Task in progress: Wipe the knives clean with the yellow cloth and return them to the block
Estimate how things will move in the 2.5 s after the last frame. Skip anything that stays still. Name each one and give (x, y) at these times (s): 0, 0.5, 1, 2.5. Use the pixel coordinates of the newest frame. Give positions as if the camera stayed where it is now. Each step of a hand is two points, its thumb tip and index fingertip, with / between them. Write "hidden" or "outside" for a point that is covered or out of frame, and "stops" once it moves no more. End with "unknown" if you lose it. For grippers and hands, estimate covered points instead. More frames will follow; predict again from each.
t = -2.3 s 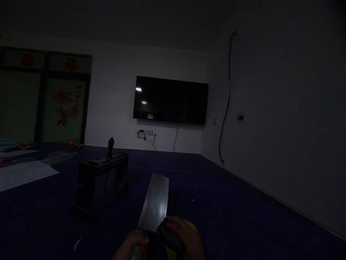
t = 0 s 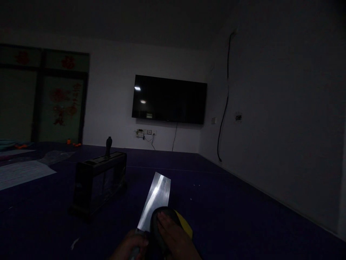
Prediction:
left hand: (151, 238)/(140, 257) (152, 233)/(152, 244) unknown
right hand: (169, 241)/(156, 224) (158, 243)/(148, 235) (160, 242)/(150, 232) (163, 238)/(153, 226)

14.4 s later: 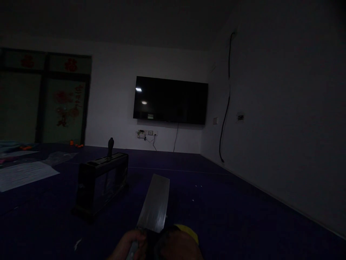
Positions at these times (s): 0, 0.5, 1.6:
steel cleaver: (153, 208) (154, 199) hidden
yellow and grey cloth: (177, 236) (180, 237) (184, 240)
left hand: (144, 237)/(138, 249) (150, 228)/(142, 235) unknown
right hand: (163, 253)/(157, 246) outside/(160, 258) outside

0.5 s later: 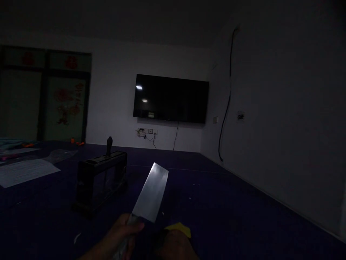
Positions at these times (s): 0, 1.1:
right hand: outside/(153, 254) outside

